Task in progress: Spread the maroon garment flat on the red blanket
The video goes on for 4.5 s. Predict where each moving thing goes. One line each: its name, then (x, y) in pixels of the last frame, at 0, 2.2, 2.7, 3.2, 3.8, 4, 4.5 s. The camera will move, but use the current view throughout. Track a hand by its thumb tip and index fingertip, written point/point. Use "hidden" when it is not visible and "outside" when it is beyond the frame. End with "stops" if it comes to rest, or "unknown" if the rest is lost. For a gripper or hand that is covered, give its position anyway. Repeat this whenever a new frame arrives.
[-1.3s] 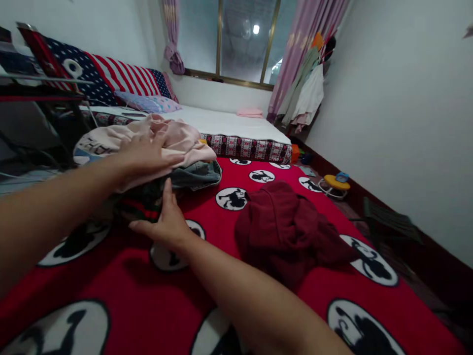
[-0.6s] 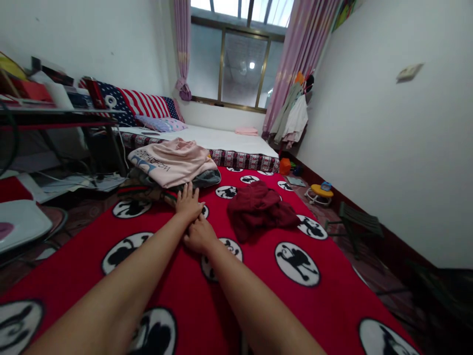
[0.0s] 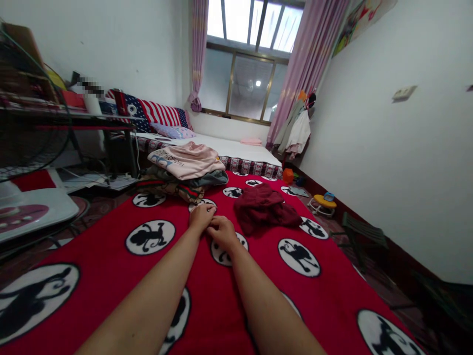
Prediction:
maroon sweatshirt: (263, 208) (227, 204) (231, 215) (246, 211) (241, 212) (240, 211) (236, 214)
right hand: (208, 228)/(204, 232) (255, 181)/(254, 181) (236, 218)/(237, 199) (274, 188)/(271, 187) (252, 189)/(254, 184) (241, 205)/(253, 204) unknown

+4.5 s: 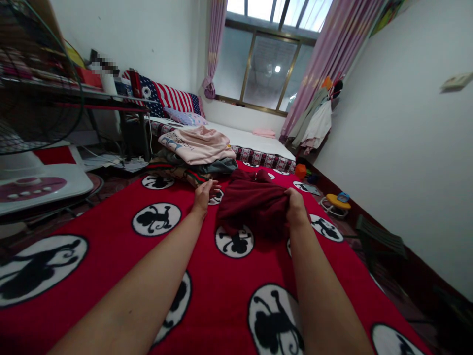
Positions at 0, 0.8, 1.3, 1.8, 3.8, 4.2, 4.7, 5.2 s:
maroon sweatshirt: (244, 206) (235, 212) (241, 212) (249, 215) (256, 172) (255, 200) (251, 195) (244, 192)
left hand: (213, 178)/(217, 183) (186, 178)/(197, 178) (228, 202)/(222, 185) (249, 193)/(254, 180) (204, 149)/(199, 136) (241, 236)/(251, 215) (217, 226)/(218, 233) (193, 197)/(195, 200)

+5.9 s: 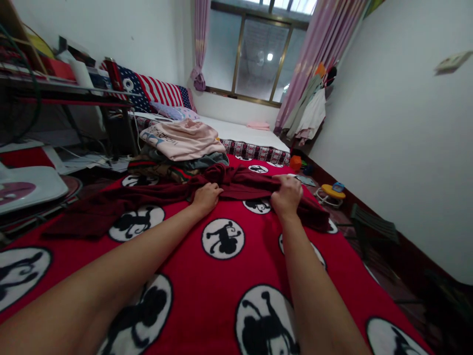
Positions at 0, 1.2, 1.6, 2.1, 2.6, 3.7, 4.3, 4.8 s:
maroon sweatshirt: (238, 184) (249, 225) (248, 230) (249, 231) (250, 230) (244, 234) (243, 201) (242, 200)
left hand: (218, 194)/(223, 193) (244, 225)/(252, 216) (244, 222)/(252, 216) (244, 222)/(252, 215) (244, 222)/(252, 216) (219, 206)/(223, 200) (209, 223)/(221, 211) (196, 210)/(212, 214)
right hand: (281, 191)/(275, 178) (259, 181)/(263, 176) (251, 201)/(254, 193) (252, 202)/(253, 194) (254, 199)/(267, 187) (294, 213)/(294, 213) (299, 224)/(288, 208) (314, 251)/(294, 245)

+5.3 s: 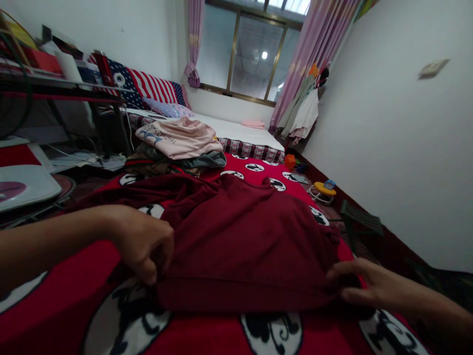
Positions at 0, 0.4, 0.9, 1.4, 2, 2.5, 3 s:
maroon sweatshirt: (245, 240) (251, 246) (248, 245) (247, 248) (238, 244) stops
left hand: (148, 275)/(161, 284) (240, 211)/(242, 199) (226, 188)/(225, 178) (225, 183)/(222, 182) (228, 180)/(226, 173) (229, 189)/(224, 179) (245, 200)/(243, 191)
right hand: (338, 286)/(331, 279) (315, 229)/(305, 218) (308, 231)/(305, 224) (321, 240)/(322, 237) (259, 190)/(264, 192) (262, 188)/(269, 179) (253, 190)/(260, 184)

